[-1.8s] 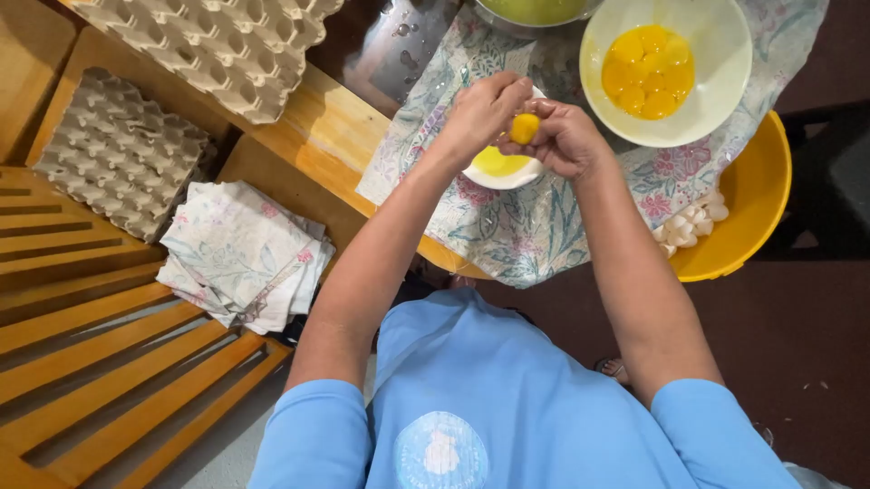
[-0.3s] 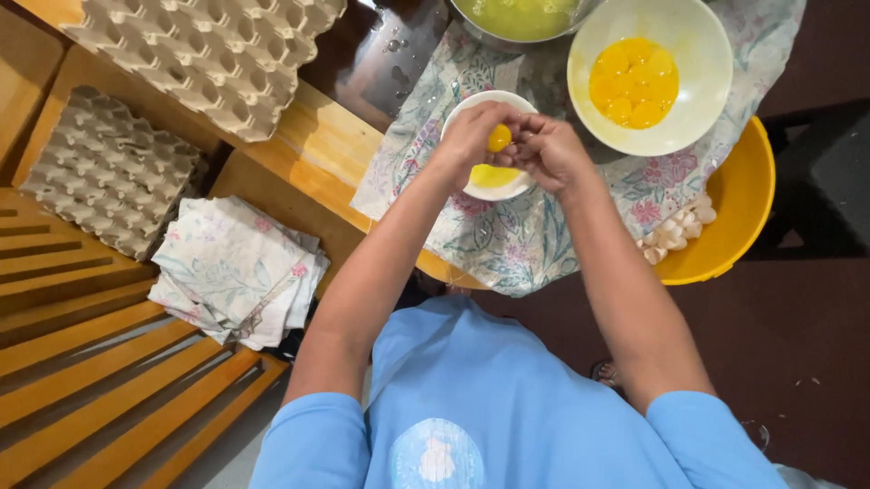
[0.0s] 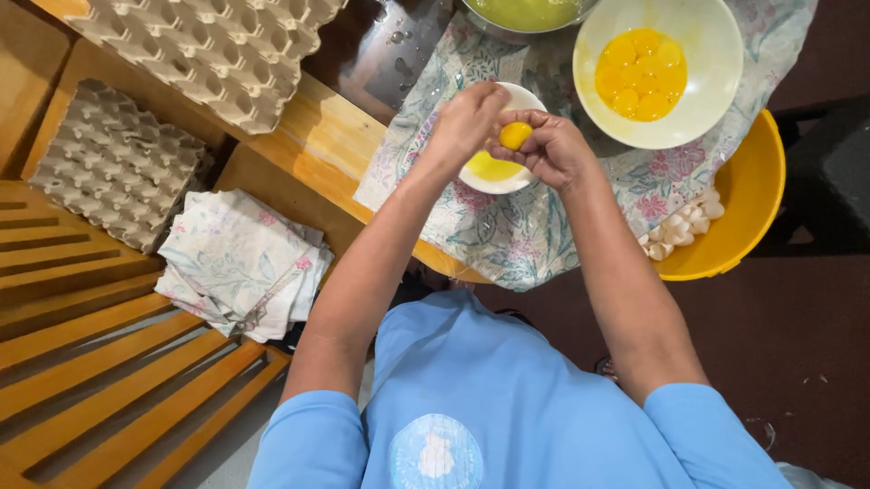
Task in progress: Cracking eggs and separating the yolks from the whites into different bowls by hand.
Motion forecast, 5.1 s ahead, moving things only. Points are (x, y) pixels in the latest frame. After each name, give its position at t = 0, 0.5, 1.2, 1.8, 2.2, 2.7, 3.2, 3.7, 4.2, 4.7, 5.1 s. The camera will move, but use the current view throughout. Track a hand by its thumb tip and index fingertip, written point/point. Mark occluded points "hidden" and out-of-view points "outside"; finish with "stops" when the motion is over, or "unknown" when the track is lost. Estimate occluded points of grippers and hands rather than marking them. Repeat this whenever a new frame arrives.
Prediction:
egg yolk: (515, 134) (504, 125) (505, 135) (512, 127) (488, 128) (505, 126) (528, 140) (582, 99) hidden hidden hidden
left hand: (506, 91)/(507, 94) (496, 97)/(509, 101) (515, 107)/(519, 125) (495, 102)/(507, 103) (496, 100)/(506, 109) (509, 90)/(521, 106) (481, 108)/(481, 105) (477, 117)/(483, 112) outside outside outside
right hand: (518, 149)/(504, 119) (514, 136)/(498, 109) (513, 150)/(505, 122) (515, 136)/(500, 111) (557, 88)/(517, 52) (508, 142)/(491, 96) (539, 156)/(519, 123) (587, 119)/(577, 73) (684, 90)/(669, 63) (523, 171)/(515, 156) (505, 165)/(511, 151)

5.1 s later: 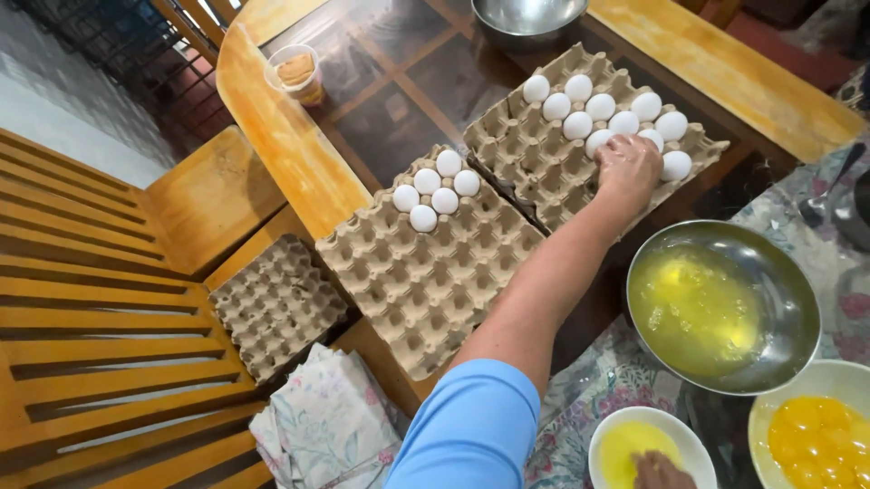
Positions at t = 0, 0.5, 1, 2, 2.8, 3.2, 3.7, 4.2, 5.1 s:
black-handled knife: outside outside outside outside outside outside outside (701, 458) (701, 458)
white egg: hidden hidden (640, 414) (664, 444) (670, 469) (675, 475) (663, 458) (666, 470) (659, 465)
left hand: (630, 164)/(631, 145) (613, 134)/(618, 147) (628, 399)/(630, 406) (653, 437)/(658, 432) (672, 468)/(673, 451) (671, 467)/(668, 448) (659, 454)/(655, 437) (653, 447)/(668, 435) (642, 448)/(660, 442)
right hand: (631, 461)/(641, 449) outside/(666, 468) outside outside outside outside/(677, 469) (661, 467)/(668, 456) outside/(676, 477) (662, 485)/(667, 469)

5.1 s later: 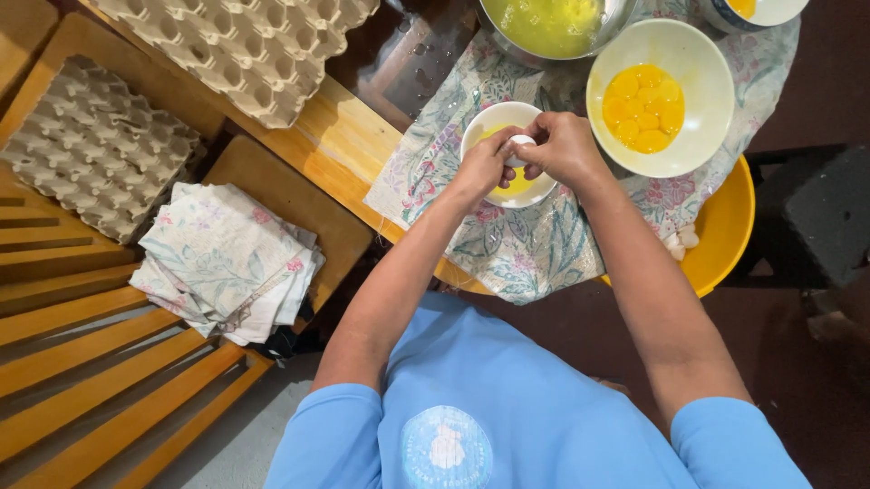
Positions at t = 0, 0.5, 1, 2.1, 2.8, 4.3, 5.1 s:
white egg: (519, 147) (520, 144) (519, 138) (503, 138) (523, 133) (505, 137) (506, 146)
left hand: (507, 145)/(522, 137) (510, 141)/(522, 133) (508, 135)/(520, 124) (502, 143)/(508, 121) (510, 124)/(523, 112) (493, 128)/(511, 120) (502, 134)/(512, 122)
right hand: (519, 149)/(523, 139) (523, 149)/(523, 136) (525, 144)/(528, 128) (543, 178)/(542, 150) (629, 178)/(621, 138) (532, 174)/(515, 130) (525, 174)/(515, 145)

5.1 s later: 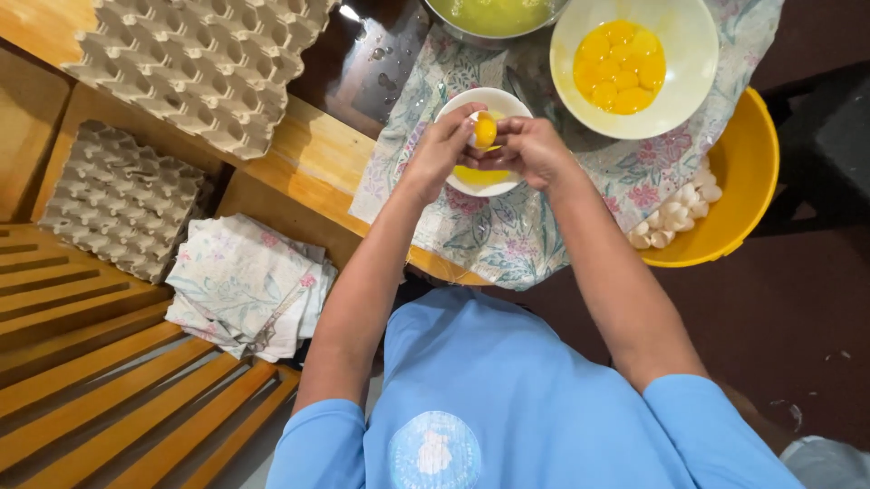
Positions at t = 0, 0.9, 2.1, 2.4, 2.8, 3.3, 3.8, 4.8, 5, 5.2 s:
white egg: (477, 132) (457, 140) (812, 152) hidden hidden hidden hidden hidden hidden hidden
egg yolk: (485, 130) (499, 147) (489, 158) (504, 145) (492, 130) (477, 131) (499, 135) (497, 131) (498, 129) (511, 132)
left hand: (469, 121)/(480, 106) (453, 152)/(460, 104) (827, 125)/(822, 101) (511, 62)/(523, 50) (478, 106)/(490, 113) (482, 108)/(494, 113) (490, 97)/(491, 97) (501, 103)/(514, 114) (486, 90)/(494, 89) (450, 82)/(463, 81)
right hand: (502, 156)/(487, 129) (509, 162)/(488, 129) (491, 148)/(482, 141) (511, 160)/(495, 131) (498, 133)/(481, 117) (520, 108)/(492, 74) (504, 147)/(493, 121) (503, 146)/(491, 123) (503, 136)/(483, 108) (518, 144)/(498, 118)

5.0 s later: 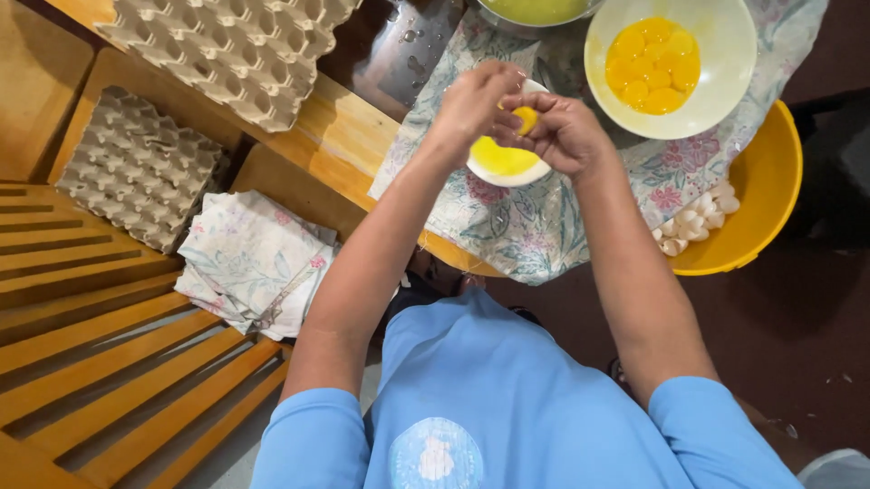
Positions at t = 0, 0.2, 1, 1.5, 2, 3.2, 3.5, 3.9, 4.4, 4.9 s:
small white bowl: (510, 133) (510, 133) (510, 133) (510, 133) (512, 125) (527, 120) outside outside outside (499, 149)
egg yolk: (523, 120) (537, 124) (668, 65) hidden hidden hidden hidden hidden hidden hidden
white egg: hidden hidden hidden hidden hidden hidden hidden hidden outside (506, 63)
left hand: (518, 78)/(525, 78) (481, 68)/(494, 68) (514, 120)/(524, 115) (504, 117)/(515, 93) (463, 113)/(471, 96) unknown
right hand: (528, 127)/(510, 98) (542, 137)/(524, 109) (677, 84)/(676, 42) (568, 109)/(560, 82) (573, 120)/(561, 91) (560, 124)/(568, 112) (598, 14)/outside outside outside (538, 141)/(540, 127)

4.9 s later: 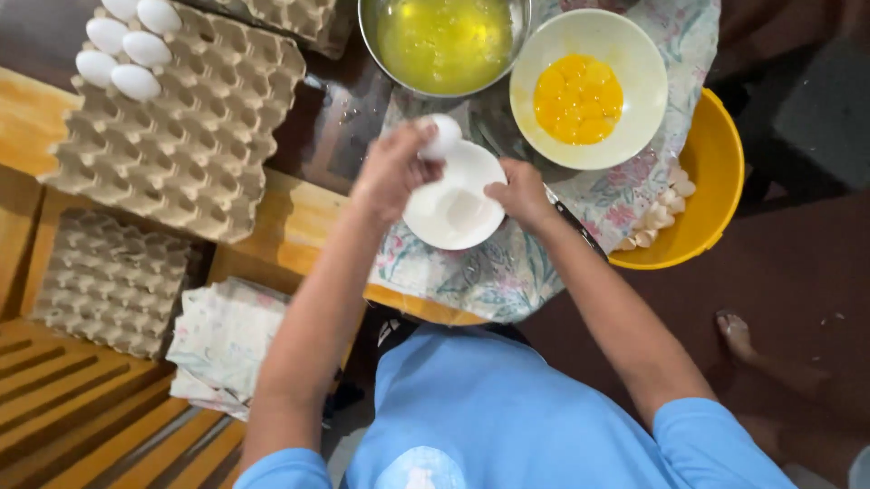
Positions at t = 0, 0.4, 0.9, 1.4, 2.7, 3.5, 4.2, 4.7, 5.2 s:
black-handled knife: (567, 216) (546, 200) (560, 200) (500, 208) (464, 155) stops
white egg: (438, 134) (469, 185) (464, 181) (472, 179) (473, 188) (473, 183) (467, 187) (469, 191) (471, 193)
left hand: (432, 121)/(431, 126) (462, 176)/(461, 177) (450, 176)/(457, 180) (460, 174)/(467, 175) (478, 180)/(475, 173) (470, 178)/(468, 170) stops
right hand: (489, 181)/(488, 166) (552, 223)/(560, 200) (566, 217)/(572, 203) (517, 226)/(520, 213) (487, 199)/(479, 167) (465, 188)/(472, 172) (459, 202)/(463, 184) (462, 209)/(459, 192) (464, 208)/(462, 191)

